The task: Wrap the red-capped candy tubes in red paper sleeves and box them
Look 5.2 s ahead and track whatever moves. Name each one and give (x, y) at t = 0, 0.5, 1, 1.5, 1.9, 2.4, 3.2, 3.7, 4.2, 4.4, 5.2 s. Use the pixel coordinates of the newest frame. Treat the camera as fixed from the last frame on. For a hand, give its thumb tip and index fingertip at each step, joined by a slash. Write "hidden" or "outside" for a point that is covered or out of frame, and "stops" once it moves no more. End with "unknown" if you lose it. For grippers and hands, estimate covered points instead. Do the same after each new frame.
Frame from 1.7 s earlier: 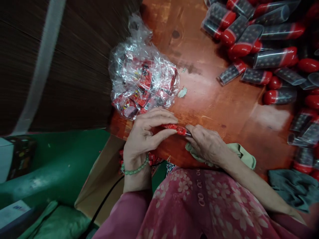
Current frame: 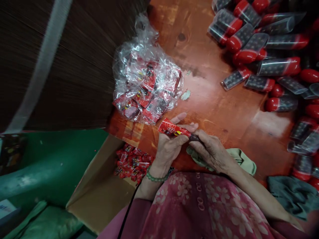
red paper sleeve: (174, 130) (174, 126) (174, 134) (174, 126) (175, 129) (173, 134) (181, 118) (191, 112) (184, 113) stops
red-capped candy tube: (193, 137) (193, 136) (193, 135) (193, 135) (194, 133) (194, 137) (201, 127) (201, 126) (202, 127) (199, 126) (203, 126)
left hand: (189, 135)/(184, 115) (190, 135)/(192, 123) (199, 140)/(200, 141) (187, 135)/(190, 128) (189, 135)/(191, 128) (187, 142)/(190, 135) (191, 124)/(194, 125) (197, 124)/(203, 125) (196, 123)/(194, 124) (194, 123)/(201, 122) (198, 124)/(198, 118)
right hand: (190, 143)/(185, 140) (191, 141)/(182, 137) (188, 146)/(177, 135) (189, 141)/(184, 138) (191, 137)/(188, 129) (196, 138)/(182, 132) (195, 134)/(199, 120) (199, 126)/(196, 128) (196, 130)/(196, 125) (198, 129)/(193, 128) (196, 128)/(195, 123)

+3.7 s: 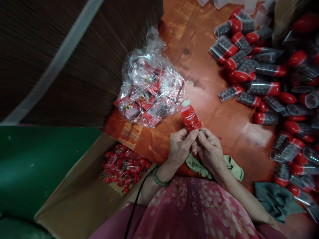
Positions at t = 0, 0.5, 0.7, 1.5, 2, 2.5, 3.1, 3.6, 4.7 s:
red paper sleeve: (191, 119) (185, 120) (184, 121) (185, 120) (187, 120) (183, 124) (182, 123) (196, 120) (194, 124)
red-capped candy tube: (199, 132) (200, 133) (198, 132) (201, 132) (202, 130) (198, 132) (199, 135) (206, 137) (205, 139)
left hand: (197, 130)/(201, 132) (197, 130)/(193, 130) (195, 130)/(200, 129) (199, 130)/(198, 125) (197, 129)/(199, 130) (196, 129)/(200, 127) (200, 129)/(200, 127) (206, 128)/(208, 125) (205, 134)/(201, 129)
right hand: (198, 133)/(195, 134) (195, 135)/(195, 132) (197, 135)/(192, 133) (196, 134)/(194, 130) (200, 130)/(196, 134) (194, 134)/(191, 135) (196, 142)/(194, 133) (202, 142)/(199, 130) (196, 141)/(195, 138)

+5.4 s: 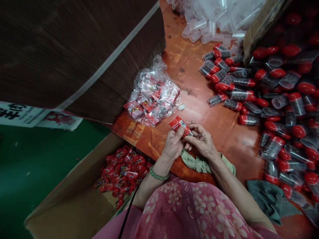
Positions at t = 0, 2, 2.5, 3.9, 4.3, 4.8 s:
clear plastic bag of red sleeves: (153, 96) (153, 96) (152, 101) (149, 98) (147, 92) (159, 97)
left hand: (185, 127)/(193, 125) (106, 157)/(91, 148) (139, 108)/(131, 100) (113, 101)/(120, 107) (129, 109)/(119, 96) (144, 105)/(143, 106)
right hand: (185, 137)/(188, 130) (175, 122)/(174, 126) (153, 90)/(153, 73) (153, 102)/(155, 105) (146, 118)/(147, 122) (154, 126)/(151, 120)

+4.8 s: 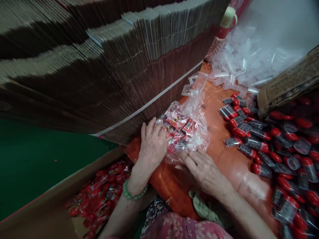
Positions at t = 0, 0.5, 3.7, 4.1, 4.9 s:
stack of red paper sleeves: hidden hidden hidden (177, 143) (171, 147)
left hand: (170, 136)/(167, 135) (179, 132)/(165, 124) (169, 146)/(173, 146) (175, 165)/(176, 171) (166, 163)/(165, 165)
right hand: (182, 165)/(178, 156) (184, 151)/(190, 141) (198, 148)/(192, 141) (201, 172)/(190, 166) (193, 146)/(184, 142)

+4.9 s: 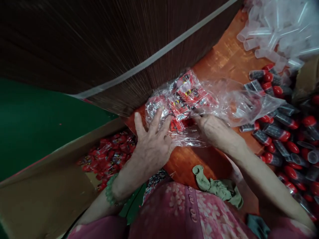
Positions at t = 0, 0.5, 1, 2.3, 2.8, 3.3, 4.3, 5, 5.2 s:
stack of red paper sleeves: (179, 124) (178, 124) (174, 129) (231, 156) (245, 177) (263, 181) (244, 170) (234, 164) (232, 164)
left hand: (173, 141)/(171, 143) (174, 141)/(167, 144) (173, 141)/(168, 142) (184, 156)/(183, 143) (238, 171)/(224, 170) (259, 174)/(246, 172) (242, 176)/(232, 168) (228, 167)/(224, 150) (226, 164)/(222, 142)
right hand: (204, 126)/(193, 120) (195, 116)/(184, 107) (188, 131)/(181, 126) (223, 154)/(224, 155) (253, 180)/(236, 177) (269, 191)/(253, 175) (245, 170)/(237, 169) (236, 164)/(230, 164) (235, 165)/(227, 158)

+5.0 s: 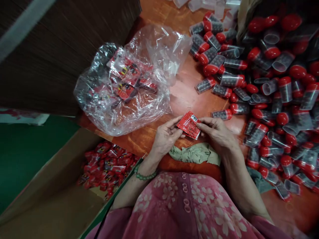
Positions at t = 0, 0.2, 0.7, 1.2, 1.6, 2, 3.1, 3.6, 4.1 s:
left hand: (186, 131)/(184, 117) (186, 129)/(181, 111) (182, 130)/(184, 109) (180, 130)/(190, 126) (185, 128)/(180, 108) (185, 127)/(183, 114) (177, 131)/(181, 114) (173, 151)/(177, 129) (200, 178)/(194, 163)
right hand: (195, 125)/(193, 127) (194, 126)/(190, 123) (192, 128)/(197, 126) (188, 139)/(190, 125) (200, 117)/(200, 121) (200, 119)/(201, 120) (190, 124)/(189, 120) (194, 122)/(192, 117) (203, 159)/(195, 149)

